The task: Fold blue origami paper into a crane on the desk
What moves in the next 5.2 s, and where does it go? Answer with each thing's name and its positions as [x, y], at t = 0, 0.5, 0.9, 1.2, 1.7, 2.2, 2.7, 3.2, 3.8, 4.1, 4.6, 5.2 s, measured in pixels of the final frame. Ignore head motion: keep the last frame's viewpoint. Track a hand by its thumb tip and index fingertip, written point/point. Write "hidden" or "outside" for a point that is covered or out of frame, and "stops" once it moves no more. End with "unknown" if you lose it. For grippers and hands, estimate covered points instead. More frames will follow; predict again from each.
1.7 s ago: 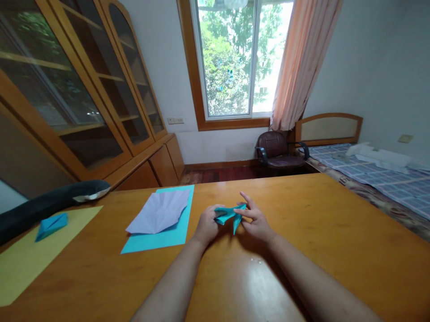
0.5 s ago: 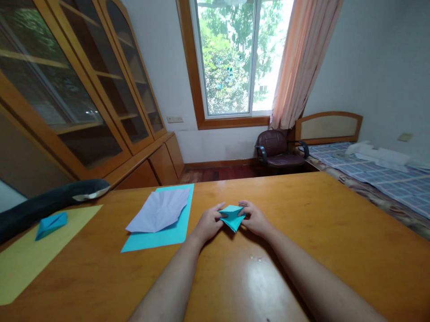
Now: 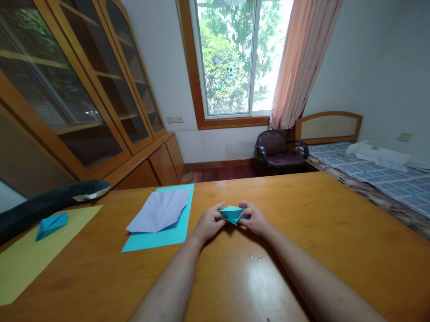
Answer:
folded blue origami paper: [232, 214] [231, 211] [233, 209] [233, 208] [236, 202] [233, 199] [230, 203] [217, 200] [228, 208] stops
left hand: [223, 221]/[230, 219] [227, 215]/[228, 221] [229, 213]/[229, 221] [229, 212]/[227, 211] [238, 224]/[242, 214] [234, 219]/[240, 212] [233, 219]/[236, 217] [226, 209]/[226, 208] [230, 208]/[230, 200] [227, 205]/[231, 208] [221, 204]/[219, 204] [220, 204]/[220, 202]
right hand: [236, 221]/[237, 220] [235, 215]/[235, 220] [235, 211]/[235, 217] [235, 212]/[234, 211] [238, 208]/[237, 209] [236, 209]/[234, 204] [235, 214]/[231, 203] [240, 208]/[240, 194] [237, 208]/[232, 203] [236, 208]/[230, 204] [232, 211]/[226, 206] [232, 211]/[226, 205]

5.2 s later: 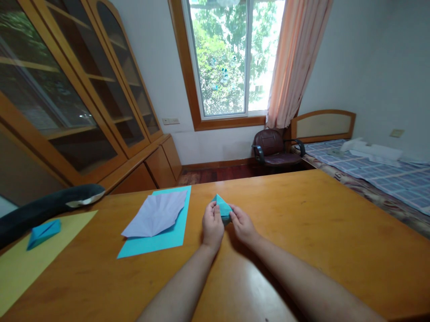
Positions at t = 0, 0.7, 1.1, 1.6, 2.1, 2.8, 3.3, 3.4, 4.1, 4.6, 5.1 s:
left hand: [217, 205]/[217, 203] [226, 207]/[225, 204] [228, 212]/[226, 207] [231, 212]/[228, 204] [231, 216]/[227, 206] [232, 215]/[229, 208] [232, 215]/[228, 208] [232, 214]/[224, 205] [224, 209]/[216, 200] [228, 210]/[226, 210] [229, 212]/[228, 217]
right hand: [229, 212]/[223, 206] [234, 208]/[228, 207] [238, 204]/[232, 203] [237, 205]/[232, 203] [239, 203]/[235, 200] [229, 212]/[225, 208] [229, 213]/[225, 209] [229, 212]/[225, 208] [234, 208]/[233, 207] [232, 212]/[231, 212] [234, 211]/[237, 196]

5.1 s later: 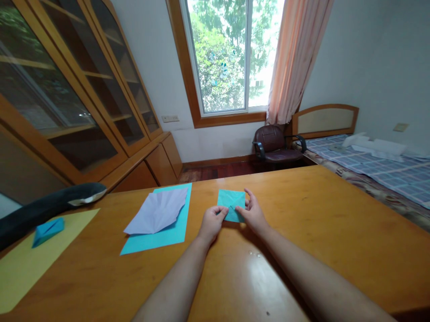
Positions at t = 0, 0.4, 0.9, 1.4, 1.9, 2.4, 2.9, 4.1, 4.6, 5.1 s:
folded blue origami paper: [232, 204] [231, 212] stops
left hand: [230, 208]/[229, 214] [229, 213]/[228, 219] [227, 213]/[227, 216] [221, 210]/[222, 205] [231, 219]/[231, 210] [231, 221]/[230, 211] [231, 221]/[226, 215] [235, 224]/[232, 210] [233, 220]/[219, 210] [225, 218]/[221, 214]
right hand: [235, 208]/[238, 193] [237, 210]/[237, 209] [238, 210]/[239, 213] [240, 208]/[236, 203] [232, 218]/[228, 211] [233, 221]/[228, 211] [238, 216]/[237, 214] [236, 222]/[230, 210] [238, 219]/[241, 204] [239, 218]/[239, 203]

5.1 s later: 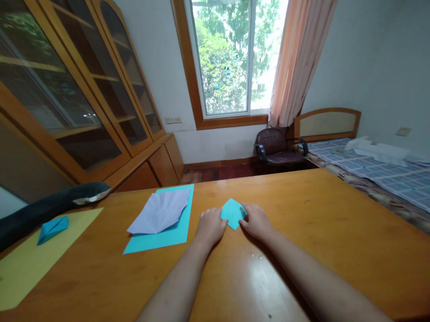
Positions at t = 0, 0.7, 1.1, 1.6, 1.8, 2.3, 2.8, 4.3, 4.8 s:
folded blue origami paper: [232, 213] [233, 214] [235, 220] [234, 222] [233, 222] [230, 223] [231, 218] [236, 218] [238, 218]
left hand: [226, 220]/[223, 215] [231, 225]/[229, 226] [235, 225]/[228, 228] [235, 225]/[224, 218] [230, 224]/[224, 218] [223, 218]/[222, 213] [223, 215]/[223, 210] [234, 215]/[231, 211] [236, 217]/[233, 213]
right hand: [240, 220]/[241, 205] [245, 214]/[242, 207] [246, 214]/[243, 208] [241, 220]/[238, 210] [241, 222]/[236, 208] [238, 223]/[236, 223] [237, 215]/[234, 204] [234, 216]/[234, 207] [239, 217]/[237, 209]

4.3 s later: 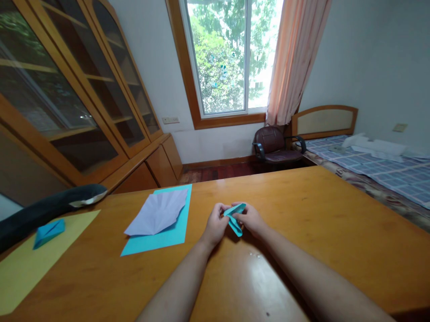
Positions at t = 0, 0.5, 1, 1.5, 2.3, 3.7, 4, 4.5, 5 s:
folded blue origami paper: [234, 217] [236, 217] [234, 213] [222, 211] [229, 215] [233, 213] [233, 214] [234, 216] [235, 219]
left hand: [232, 215]/[229, 211] [234, 217]/[231, 212] [228, 210]/[225, 211] [217, 205]/[219, 208] [231, 226]/[235, 208] [225, 218]/[227, 218] [223, 215]/[224, 218] [224, 211]/[223, 215] [227, 213]/[225, 218]
right hand: [232, 215]/[232, 206] [238, 216]/[235, 209] [238, 207]/[237, 205] [227, 224]/[219, 220] [231, 225]/[227, 224] [242, 214]/[240, 217] [242, 212]/[243, 215] [243, 210]/[243, 209] [242, 209]/[244, 210]

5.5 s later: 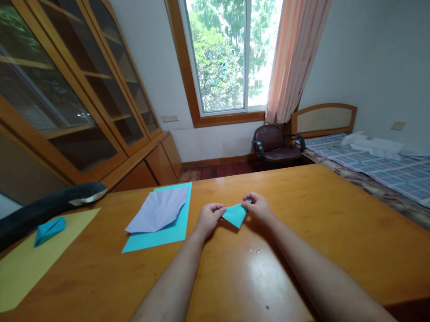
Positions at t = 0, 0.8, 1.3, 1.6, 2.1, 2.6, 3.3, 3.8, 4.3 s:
folded blue origami paper: [235, 215] [236, 212] [237, 219] [238, 220] [229, 207] [226, 223] [226, 220] [226, 217] [229, 210]
left hand: [227, 208]/[226, 209] [234, 212]/[232, 210] [234, 217]/[234, 215] [235, 219]/[235, 215] [228, 208]/[225, 203] [233, 210]/[227, 218] [222, 202]/[221, 216] [217, 199]/[225, 207] [229, 207]/[232, 203]
right hand: [242, 204]/[244, 200] [231, 212]/[234, 213] [240, 200]/[244, 207] [241, 199]/[245, 206] [230, 210]/[234, 217] [228, 220]/[235, 225] [230, 213]/[238, 222] [231, 210]/[238, 219] [232, 207]/[232, 202]

